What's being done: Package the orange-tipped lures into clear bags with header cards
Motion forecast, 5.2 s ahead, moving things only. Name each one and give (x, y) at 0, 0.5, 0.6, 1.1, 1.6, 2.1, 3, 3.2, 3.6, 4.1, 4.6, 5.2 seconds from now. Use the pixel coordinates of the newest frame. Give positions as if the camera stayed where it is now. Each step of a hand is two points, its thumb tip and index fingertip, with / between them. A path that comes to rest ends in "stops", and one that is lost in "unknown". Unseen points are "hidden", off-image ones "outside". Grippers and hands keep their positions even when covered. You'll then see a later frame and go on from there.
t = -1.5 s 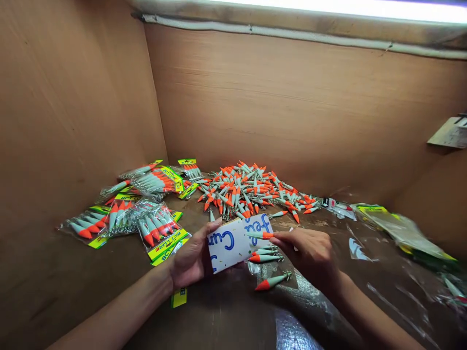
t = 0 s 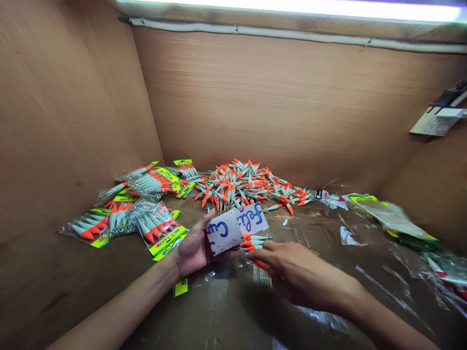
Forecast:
white card sleeve with blue lettering: (235, 227) (240, 237) (238, 239) (232, 227) (231, 226) (236, 233) (230, 224) (229, 222) (238, 235) (242, 246) (238, 229) (246, 232)
orange-tipped lure: (263, 264) (262, 225) (255, 233) hidden hidden hidden hidden hidden hidden hidden hidden hidden
orange-tipped lure: (255, 250) (255, 250) (255, 250) (255, 250) (250, 239) (268, 218) hidden hidden hidden hidden hidden hidden
orange-tipped lure: (253, 244) (253, 244) (253, 244) (253, 244) (253, 244) (253, 244) (252, 239) (281, 217) (264, 215) (252, 227) hidden hidden
left hand: (217, 213)/(235, 222) (224, 218)/(241, 229) (225, 218)/(243, 231) (217, 213)/(230, 219) (214, 211)/(229, 218) (220, 217)/(236, 225) (216, 212)/(227, 216) (213, 210)/(226, 215) (222, 218)/(237, 226) (226, 221)/(245, 240) (233, 231)/(236, 223) (247, 243)/(249, 234)
right hand: (277, 269)/(255, 266) (268, 226)/(268, 225) (260, 235)/(258, 235) (263, 239)/(260, 240) (261, 251)/(253, 251) (281, 220)/(278, 220) (259, 246)/(255, 246) (280, 219)/(268, 210) (276, 218)/(273, 213) (263, 229)/(257, 226) (274, 213)/(273, 206) (258, 228)/(253, 221)

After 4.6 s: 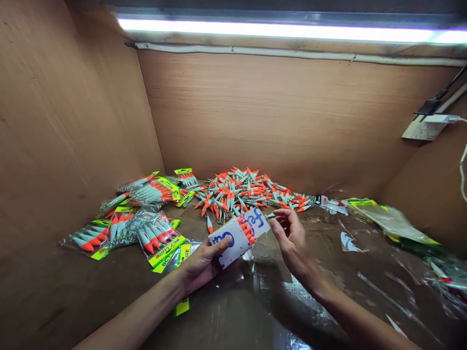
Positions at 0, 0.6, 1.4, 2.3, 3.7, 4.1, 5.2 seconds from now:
white card sleeve with blue lettering: (238, 237) (245, 241) (302, 278) (320, 290) (299, 285) (290, 285) (316, 274)
clear bag with yellow header card: (209, 295) (209, 295) (229, 280) (256, 256) (258, 260) (260, 266) (278, 277)
left hand: (232, 239)/(236, 231) (246, 251)/(249, 243) (227, 261)/(221, 262) (257, 261)/(264, 265) (274, 280)/(271, 284) (289, 300)/(279, 301) (321, 308)/(309, 251)
right hand: (272, 221)/(271, 214) (257, 236)/(252, 229) (316, 280)/(295, 261) (326, 280)/(309, 280) (310, 312)/(296, 255) (301, 313)/(286, 264) (321, 302)/(330, 245)

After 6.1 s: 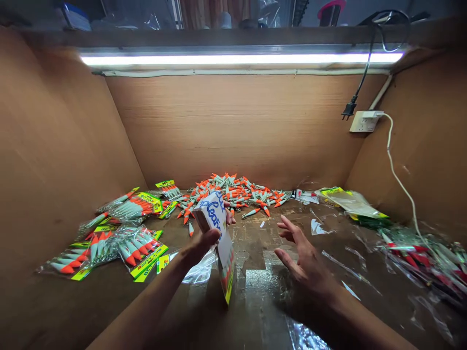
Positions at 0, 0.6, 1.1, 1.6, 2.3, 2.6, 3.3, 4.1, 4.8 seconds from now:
white card sleeve with blue lettering: (218, 233) (219, 214) (287, 219) stops
clear bag with yellow header card: (226, 267) (216, 279) (216, 280) (237, 275) (241, 284) (242, 278) (244, 275) (247, 281) (250, 288)
left hand: (219, 233)/(235, 217) (192, 221)/(230, 223) (198, 219)/(230, 214) (232, 237)/(237, 233) (240, 245)/(238, 250) (234, 237)/(245, 235) (235, 233)/(245, 230) (235, 234)/(242, 225) (242, 251)/(244, 251)
right hand: (280, 248)/(283, 218) (219, 204)/(221, 185) (257, 241)/(258, 241) (250, 259)/(253, 264) (232, 236)/(232, 242) (277, 196)/(279, 202) (319, 190)/(316, 197) (248, 242)/(249, 244) (256, 250)/(255, 251)

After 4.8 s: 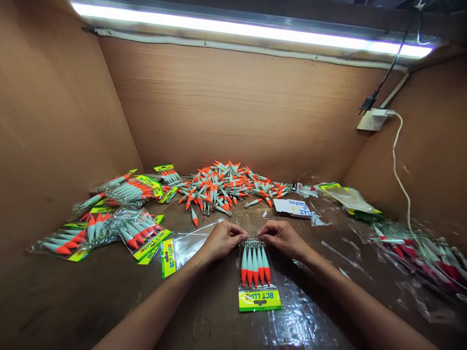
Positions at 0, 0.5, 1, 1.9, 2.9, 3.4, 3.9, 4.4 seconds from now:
clear bag with yellow header card: (256, 272) (255, 274) (256, 277) (256, 276) (133, 239) (142, 236) (57, 310) hidden
bunch of packaged lures: (79, 236) (79, 236) (79, 236) (79, 236) (79, 236) (79, 236) (79, 236) (98, 238)
left hand: (249, 238)/(249, 238) (255, 261)/(257, 237) (250, 265)/(256, 249) (256, 259)/(253, 242) (135, 223)/(118, 213) (149, 228)/(120, 214) (85, 268)/(37, 254) unknown
right hand: (261, 237)/(260, 238) (263, 242)/(257, 241) (280, 268)/(260, 257) (266, 258)/(259, 254) (267, 250)/(262, 234) (266, 255)/(260, 238) (206, 275)/(192, 250) (144, 231)/(143, 227)

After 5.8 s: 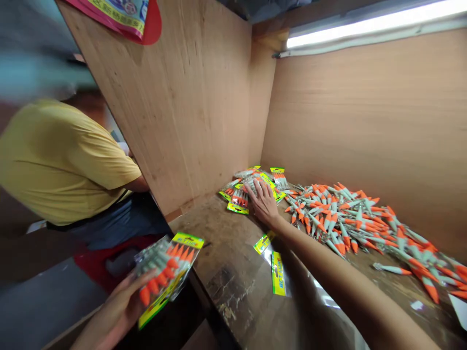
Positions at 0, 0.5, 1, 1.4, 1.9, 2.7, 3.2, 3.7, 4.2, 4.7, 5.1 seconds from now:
white card sleeve with blue lettering: (460, 311) (460, 311) (460, 311) (460, 311) (460, 311) (460, 311) (450, 303) (339, 276) (338, 283) (371, 332) (359, 313)
clear bag with yellow header card: (303, 283) (303, 283) (303, 283) (303, 283) (303, 283) (305, 276) (338, 291) (313, 281) stops
bunch of packaged lures: (250, 193) (247, 196) (248, 202) (231, 218) (126, 343) hidden hidden hidden hidden hidden hidden
right hand: (256, 202)/(248, 186) (252, 194)/(246, 187) (247, 205)/(240, 196) (223, 237)/(211, 224) outside (379, 340)/(359, 319) outside (391, 271)/(383, 275) (336, 222)/(322, 217) (358, 229)/(350, 229) (444, 327)/(441, 335)

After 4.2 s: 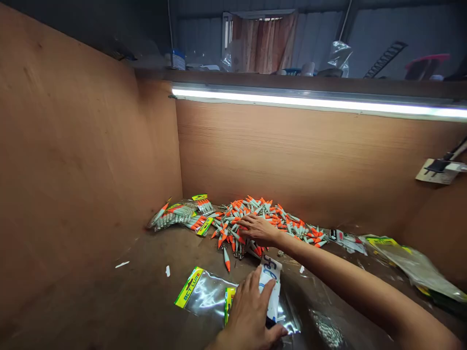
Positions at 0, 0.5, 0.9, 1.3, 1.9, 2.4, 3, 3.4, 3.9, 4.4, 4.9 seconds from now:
white card sleeve with blue lettering: (270, 289) (291, 326) (292, 314) (297, 305) (299, 302) (301, 297) (298, 300) (289, 298) (295, 302) (291, 295) (294, 298)
orange-tipped lure: hidden hidden (313, 282) (319, 286) (311, 307) (307, 317) (302, 310) (303, 317) stops
orange-tipped lure: hidden hidden (315, 279) (322, 279) (316, 280) (324, 288) (310, 299) (299, 302) (301, 309) stops
orange-tipped lure: hidden hidden (289, 247) (289, 247) (289, 247) (289, 247) (289, 247) (289, 247) (286, 247) (316, 287) (301, 297)
left hand: (284, 339)/(276, 283) outside/(292, 314) (285, 335)/(287, 294) (276, 325)/(287, 288) (280, 326)/(288, 278) (276, 317)/(287, 276) (277, 319)/(285, 276) (274, 319)/(286, 277) (272, 322)/(284, 277) (274, 320)/(282, 274) (274, 319)/(282, 273)
right hand: (250, 236)/(240, 236) (261, 237)/(258, 239) (313, 284)/(315, 290) (328, 282)/(320, 275) (316, 309)/(317, 311) (323, 295)/(315, 291) (325, 303)/(317, 302) (300, 308)/(298, 313) (299, 248)/(292, 246) (326, 284)/(320, 283) (311, 298)/(310, 297)

